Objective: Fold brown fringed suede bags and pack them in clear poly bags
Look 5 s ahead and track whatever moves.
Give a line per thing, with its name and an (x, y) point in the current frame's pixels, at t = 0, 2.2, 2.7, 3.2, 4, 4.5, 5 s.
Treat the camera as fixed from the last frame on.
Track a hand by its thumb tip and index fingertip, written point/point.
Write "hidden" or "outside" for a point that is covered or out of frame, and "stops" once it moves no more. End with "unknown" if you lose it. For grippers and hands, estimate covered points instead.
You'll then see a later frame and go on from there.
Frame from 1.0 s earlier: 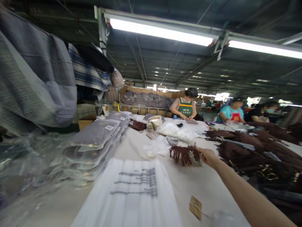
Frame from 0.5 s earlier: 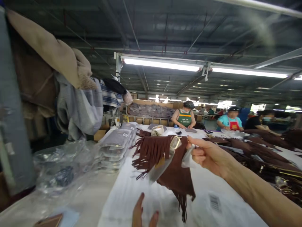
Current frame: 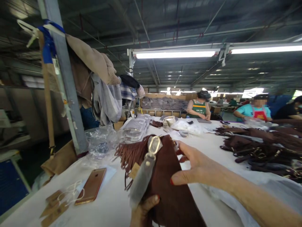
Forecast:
brown fringed suede bag: (168, 183) (177, 222) (174, 206) (184, 225) (172, 207) (156, 212) outside
right hand: (172, 180)/(164, 146) (193, 224)/(200, 222) outside/(194, 212) (219, 226)/(212, 223) (212, 200)/(208, 204) outside/(180, 223) outside

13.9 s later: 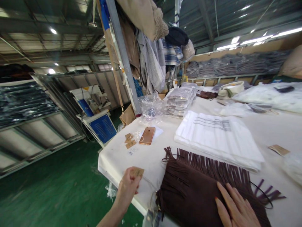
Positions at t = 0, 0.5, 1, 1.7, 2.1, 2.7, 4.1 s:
left hand: (138, 178)/(137, 172) (138, 173)/(138, 169) (164, 176)/(165, 171) (164, 191)/(163, 171) (174, 191)/(178, 181) (208, 219)/(215, 220) (210, 197)/(209, 188)

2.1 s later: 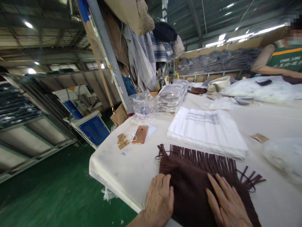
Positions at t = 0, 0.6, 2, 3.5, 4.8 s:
brown fringed suede bag: (198, 189) (199, 188) (199, 185) (198, 184) (199, 182)
left hand: (167, 186)/(171, 176) (197, 208)/(204, 208) (200, 187)/(199, 179) (168, 159)/(171, 160) (166, 150)/(165, 159)
right hand: (218, 200)/(206, 191) (215, 199)/(204, 190) (213, 199)/(203, 189) (213, 198)/(207, 179) (272, 192)/(263, 194)

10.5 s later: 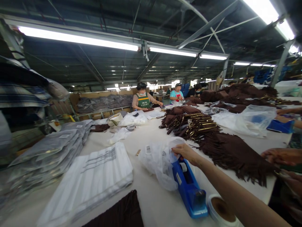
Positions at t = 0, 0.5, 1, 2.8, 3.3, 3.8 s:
brown fringed suede bag: (118, 214) (118, 214) (118, 214) outside outside outside
right hand: (170, 148)/(171, 152) outside outside outside outside outside/(93, 223)

